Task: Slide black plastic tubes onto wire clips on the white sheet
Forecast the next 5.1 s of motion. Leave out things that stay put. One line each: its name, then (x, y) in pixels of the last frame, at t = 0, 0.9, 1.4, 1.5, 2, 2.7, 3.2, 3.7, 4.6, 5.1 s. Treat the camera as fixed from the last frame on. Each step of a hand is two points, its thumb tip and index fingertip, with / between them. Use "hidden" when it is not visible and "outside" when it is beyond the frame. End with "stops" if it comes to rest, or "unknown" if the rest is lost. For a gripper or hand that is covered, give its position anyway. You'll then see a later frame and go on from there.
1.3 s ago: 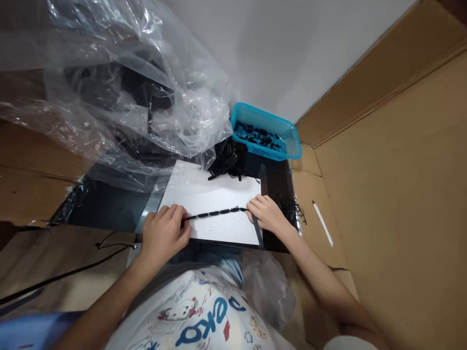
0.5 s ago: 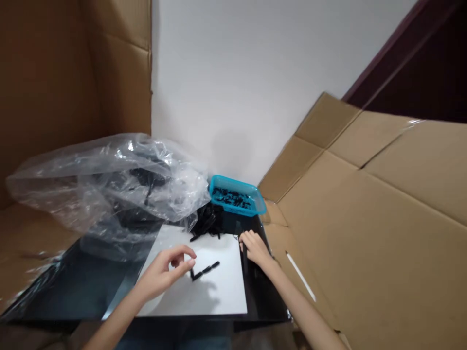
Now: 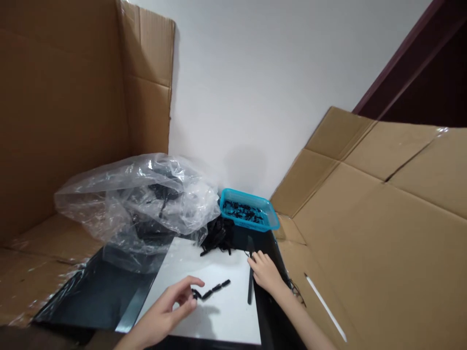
chain of wire clips with black tubes: (209, 293) (208, 295) (193, 322) (194, 322) (201, 301) (203, 301) (208, 301) (206, 295) (203, 285) (208, 285)
black-handled knife: (251, 280) (259, 267) stops
short black plastic tube: hidden hidden hidden hidden hidden (194, 283) (185, 275) stops
left hand: (196, 296)/(202, 285) (182, 304)/(182, 301) (185, 314)/(187, 305) (189, 312)/(191, 304) (199, 289)/(198, 290) (197, 290)/(201, 291) (190, 279)/(186, 270) (205, 283)/(200, 289) (202, 284)/(199, 294) (203, 303)/(205, 291)
right hand: (258, 265)/(248, 260) (265, 263)/(258, 257) (194, 318)/(199, 325) (197, 315)/(201, 324) (204, 291)/(206, 297) (203, 290)/(205, 299) (206, 279)/(208, 287) (204, 274)/(203, 277) (205, 295)/(205, 300) (208, 294)/(210, 303)

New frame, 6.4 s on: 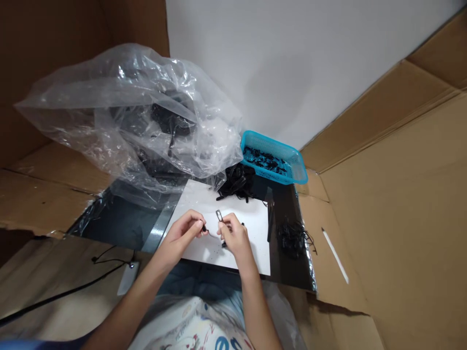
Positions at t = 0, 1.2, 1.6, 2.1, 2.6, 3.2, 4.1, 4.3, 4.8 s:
short black plastic tube: (204, 228) (210, 240) (214, 246) (214, 248) (217, 253) (221, 255) (276, 252) (286, 252) (328, 271)
left hand: (205, 222)/(204, 228) (214, 246)/(212, 246) (217, 250)/(212, 247) (215, 249)/(218, 252) (214, 248)/(214, 241) (217, 252)/(218, 261) (213, 236)/(212, 243) (221, 238)/(222, 247) (288, 235)/(283, 247)
right hand: (220, 223)/(220, 226) (280, 217)/(280, 224) (292, 232)/(291, 243) (219, 256)/(220, 258) (218, 259)/(219, 264) (223, 255)/(227, 265) (261, 259)/(251, 266) (280, 249)/(269, 257) (326, 268)/(311, 270)

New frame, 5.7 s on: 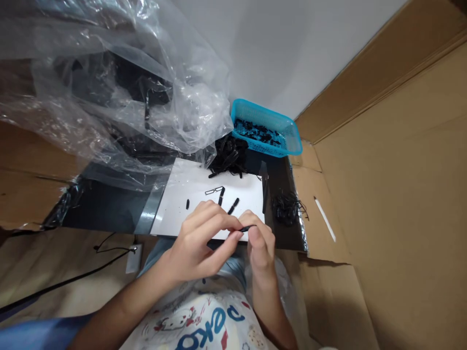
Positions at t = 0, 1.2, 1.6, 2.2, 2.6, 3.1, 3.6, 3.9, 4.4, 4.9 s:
chain of wire clips with black tubes: (222, 198) (222, 198) (214, 188) (206, 198) (217, 211) (214, 208) (222, 214) (221, 213) (226, 216) (225, 215)
short black plastic tube: (246, 228) (184, 201) stops
short black plastic tube: hidden hidden hidden hidden hidden hidden (217, 211) (218, 212) (221, 211) (189, 200)
left hand: (236, 233)/(242, 233) (181, 216)/(179, 209) unknown
right hand: (249, 226)/(237, 235) (235, 206)/(235, 213) (216, 191)/(220, 187) (212, 198)/(212, 195) (219, 203)/(218, 199) (217, 206)/(213, 206) (222, 214)/(225, 217) (223, 214)/(226, 218) (226, 214)/(227, 220) (228, 210)/(228, 216)

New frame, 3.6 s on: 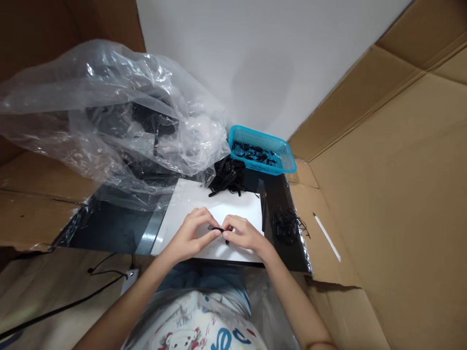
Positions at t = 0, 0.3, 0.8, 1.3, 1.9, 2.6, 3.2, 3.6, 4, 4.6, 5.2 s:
chain of wire clips with black tubes: (223, 232) (222, 232) (226, 234) (226, 233) (218, 223) (225, 228) (227, 231) (228, 238) (227, 240) (226, 244) (225, 235)
short black plastic tube: (217, 229) (219, 231) (221, 229) (191, 219) (213, 244) (191, 222) stops
short black plastic tube: hidden hidden hidden hidden hidden hidden hidden (227, 237) (226, 238) (221, 237) (199, 225)
left hand: (221, 231)/(219, 231) (221, 232)/(218, 234) (223, 237)/(223, 230) (192, 212)/(196, 215) (210, 241)/(213, 241) (185, 220)/(186, 217) (228, 236)/(227, 233) (226, 233)/(224, 241) (228, 237)/(225, 241) (223, 236)/(223, 244) (200, 218)/(200, 221)
right hand: (223, 233)/(226, 235) (224, 233)/(227, 237) (227, 233)/(228, 238) (229, 228)/(229, 234) (220, 243)/(219, 251) (236, 228)/(235, 226) (232, 234)/(234, 236) (230, 241)/(233, 244) (230, 242)/(233, 245) (228, 241)/(234, 244) (233, 231)/(233, 237)

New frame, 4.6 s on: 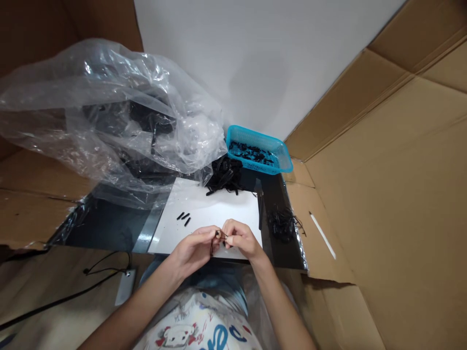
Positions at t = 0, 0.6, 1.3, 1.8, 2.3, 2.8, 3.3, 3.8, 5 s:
chain of wire clips with black tubes: (223, 240) (222, 233) (219, 229) (219, 229) (219, 229) (219, 229) (224, 234) (227, 241) (225, 259)
short black plastic tube: (217, 233) (196, 221) (213, 246) (213, 240) (208, 238) (178, 239) (154, 240) stops
short black plastic tube: hidden hidden hidden hidden hidden hidden hidden (227, 234) (225, 249)
left hand: (219, 232)/(219, 241) (197, 215)/(197, 218) (211, 247)/(212, 245) (208, 242)/(209, 242) (204, 241)/(205, 240) (181, 220)/(181, 212) (228, 227)/(226, 230) (227, 231)/(226, 237) (225, 247)/(227, 256)
right hand: (225, 238)/(230, 241) (229, 229)/(230, 234) (220, 249)/(217, 252) (254, 234)/(253, 246) (300, 230)/(303, 233) (241, 230)/(240, 222) (230, 230)/(231, 233) (230, 236)/(233, 242) (232, 253)/(235, 256)

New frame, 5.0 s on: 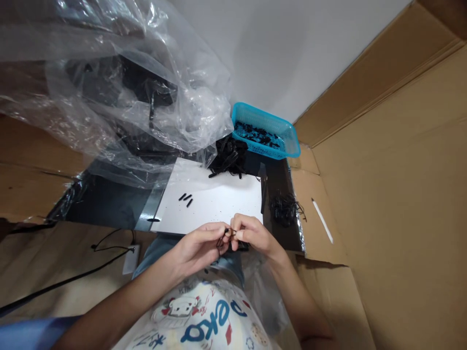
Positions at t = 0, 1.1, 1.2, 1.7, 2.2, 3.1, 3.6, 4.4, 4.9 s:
chain of wire clips with black tubes: (228, 240) (227, 210) (227, 210) (227, 210) (227, 210) (237, 218) (234, 220) (225, 221) (232, 215)
short black plastic tube: (153, 220) (153, 220) (153, 220) (153, 220) (158, 215) (188, 197) stops
short black plastic tube: (227, 230) (218, 227) (221, 233) (218, 226) (197, 193) stops
left hand: (227, 229)/(229, 237) (210, 224)/(217, 222) (214, 230)/(222, 228) (197, 225)/(201, 220) (156, 218)/(157, 218) (238, 218)/(234, 222) (238, 217)/(235, 221) (231, 216)/(230, 214) (220, 208)/(219, 208)
right hand: (233, 234)/(236, 237) (228, 229)/(221, 234) (226, 237)/(219, 242) (221, 227)/(219, 236) (208, 201)/(211, 202) (244, 218)/(246, 221) (235, 225)/(237, 227) (236, 222)/(237, 227) (241, 209)/(241, 203)

